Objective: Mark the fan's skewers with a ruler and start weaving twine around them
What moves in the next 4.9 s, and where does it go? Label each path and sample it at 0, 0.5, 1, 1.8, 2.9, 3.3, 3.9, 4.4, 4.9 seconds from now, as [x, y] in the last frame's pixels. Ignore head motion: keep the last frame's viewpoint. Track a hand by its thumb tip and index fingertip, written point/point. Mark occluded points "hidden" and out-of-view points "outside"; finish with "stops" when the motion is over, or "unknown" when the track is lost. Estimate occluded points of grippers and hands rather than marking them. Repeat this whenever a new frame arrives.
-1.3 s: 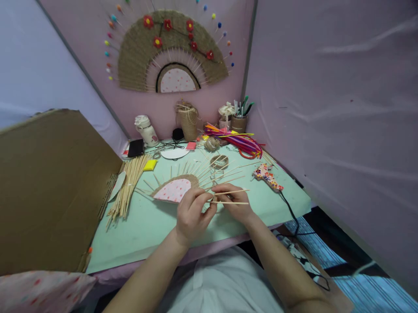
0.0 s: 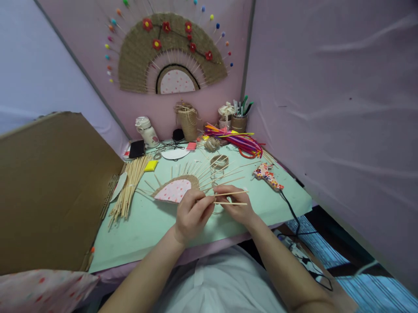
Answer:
cardboard fan with wooden skewers: [181, 186] [181, 186] [181, 186] [182, 185] [184, 194] [184, 194] [190, 195] stops
jute twine strand with coil: [217, 176] [217, 175] [217, 175] [216, 176] [221, 189] [221, 189] [228, 193] stops
left hand: [210, 202]/[215, 198] [209, 202]/[215, 199] [211, 204]/[215, 200] [216, 209]/[213, 196] [211, 217]/[211, 214] [219, 222]/[216, 212] [227, 225]/[226, 220] [223, 208]/[224, 208] [224, 207]/[226, 207]
right hand: [217, 197]/[212, 191] [215, 197]/[211, 194] [216, 194]/[212, 195] [217, 196]/[213, 194] [247, 212]/[245, 213] [236, 207]/[232, 205] [240, 209]/[238, 212] [234, 204]/[231, 205] [231, 205]/[230, 209]

